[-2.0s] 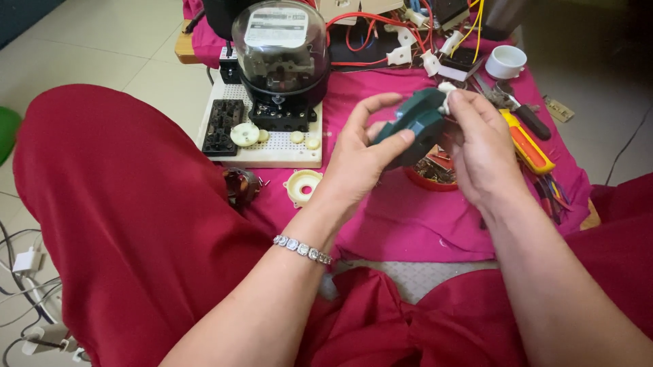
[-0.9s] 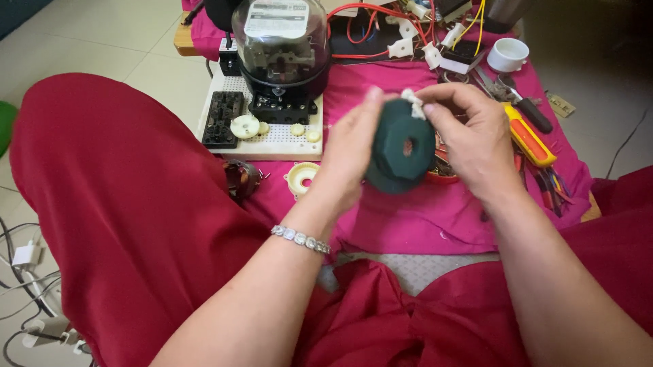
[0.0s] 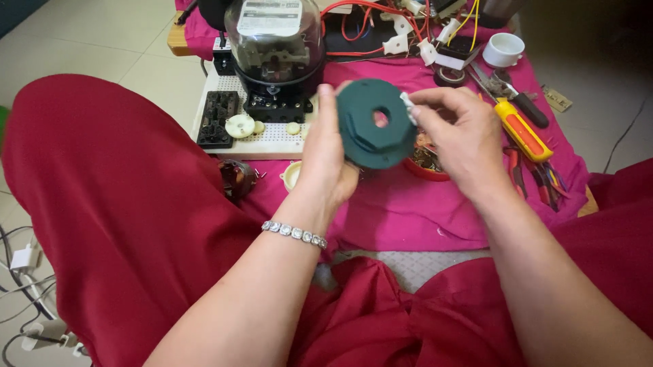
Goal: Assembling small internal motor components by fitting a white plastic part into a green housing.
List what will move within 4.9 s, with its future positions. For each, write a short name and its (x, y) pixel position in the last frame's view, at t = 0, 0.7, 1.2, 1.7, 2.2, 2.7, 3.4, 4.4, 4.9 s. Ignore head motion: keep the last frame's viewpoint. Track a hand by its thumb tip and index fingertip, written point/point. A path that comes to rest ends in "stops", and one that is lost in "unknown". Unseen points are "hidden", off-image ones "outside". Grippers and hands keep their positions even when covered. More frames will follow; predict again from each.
round dark green housing: (375, 123) (384, 169) (391, 157) (394, 156) (410, 160) (409, 161) (414, 158) (355, 111) (349, 108)
small white plastic part: (408, 107) (399, 114) (393, 119) (401, 118) (418, 113) (416, 113) (418, 105) (392, 118) (384, 120)
left hand: (318, 85)/(343, 84) (362, 98)/(384, 116) (386, 107)/(393, 117) (413, 123)/(395, 106) (433, 150)/(412, 119) (413, 127)/(412, 135) (423, 120)/(419, 132) (301, 90)/(332, 82) (290, 93)/(327, 91)
right hand: (415, 115)/(411, 101) (378, 132)/(374, 122) (397, 126)/(399, 117) (411, 114)/(403, 107) (427, 99)/(412, 104) (425, 104)/(419, 118) (419, 96)/(411, 104) (398, 124)/(394, 104) (393, 125)/(387, 114)

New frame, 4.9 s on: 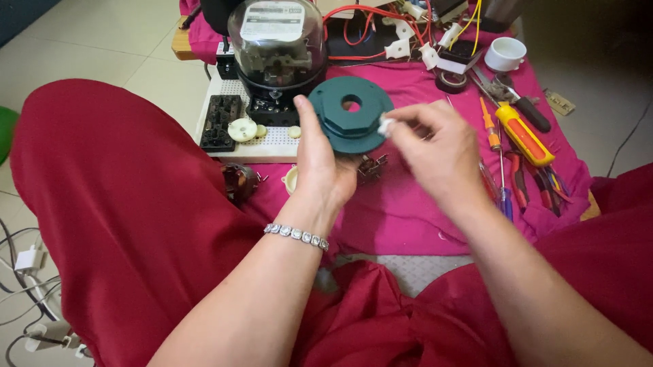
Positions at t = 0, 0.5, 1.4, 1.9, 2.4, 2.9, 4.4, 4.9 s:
round dark green housing: (350, 113) (395, 162) (349, 120) (340, 120) (343, 118) (372, 122) (350, 121) (361, 123)
small white plastic part: (385, 125) (400, 121) (394, 112) (382, 113) (376, 126) (360, 117) (358, 136) (383, 118)
left hand: (292, 99)/(328, 96) (355, 83)/(354, 137) (290, 108)/(324, 105) (282, 118)/(317, 108) (282, 106)/(315, 102) (333, 87)/(364, 99) (313, 105)/(336, 106) (327, 95)/(343, 96)
right hand: (393, 130)/(387, 120) (410, 126)/(403, 112) (399, 120)/(399, 113) (385, 125)/(389, 113) (384, 133)/(383, 127) (364, 126)/(365, 120) (363, 136)/(359, 124) (388, 119)/(386, 110)

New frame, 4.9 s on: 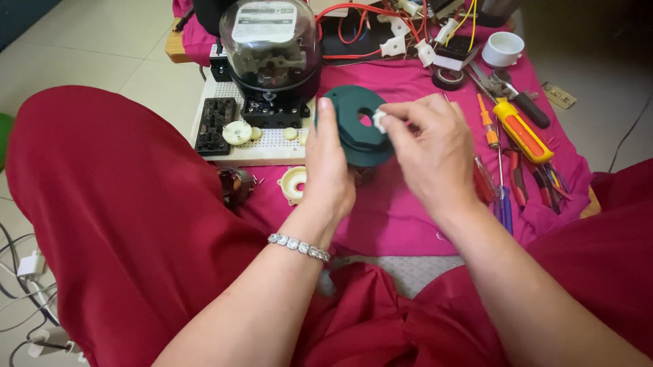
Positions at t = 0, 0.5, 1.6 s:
round dark green housing: (357, 125) (374, 133) (377, 140)
small white plastic part: (380, 120) (390, 112) (373, 122)
left hand: (322, 98)/(339, 98) (347, 100)/(362, 104) (356, 110)/(369, 114)

